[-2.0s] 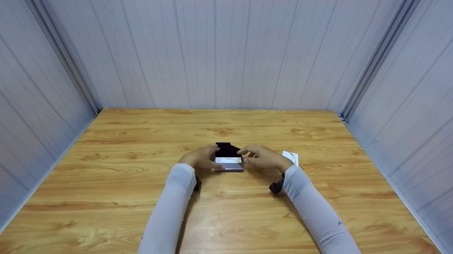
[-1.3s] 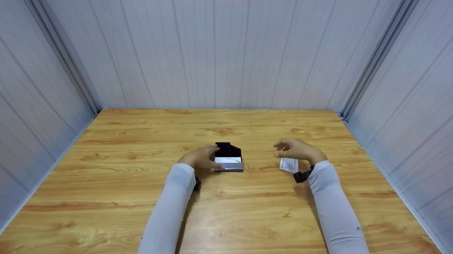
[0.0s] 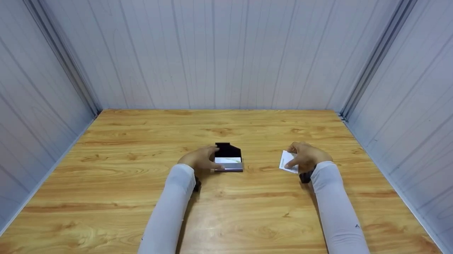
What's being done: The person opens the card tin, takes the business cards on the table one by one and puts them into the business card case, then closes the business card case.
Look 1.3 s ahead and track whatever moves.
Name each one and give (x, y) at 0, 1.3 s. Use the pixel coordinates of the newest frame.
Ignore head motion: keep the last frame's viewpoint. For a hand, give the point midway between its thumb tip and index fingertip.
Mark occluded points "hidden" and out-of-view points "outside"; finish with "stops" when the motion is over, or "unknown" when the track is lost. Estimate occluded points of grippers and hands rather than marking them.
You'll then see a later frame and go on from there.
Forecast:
right hand: (284, 158) (283, 144)

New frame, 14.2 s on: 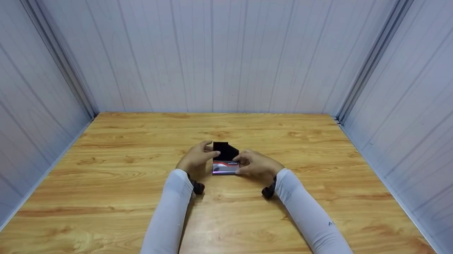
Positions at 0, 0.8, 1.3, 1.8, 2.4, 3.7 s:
left hand: (214, 145) (216, 145) (216, 150) (220, 163) (220, 170) (216, 166)
right hand: (232, 165) (233, 165) (238, 158) (234, 157) (234, 159) (233, 166)

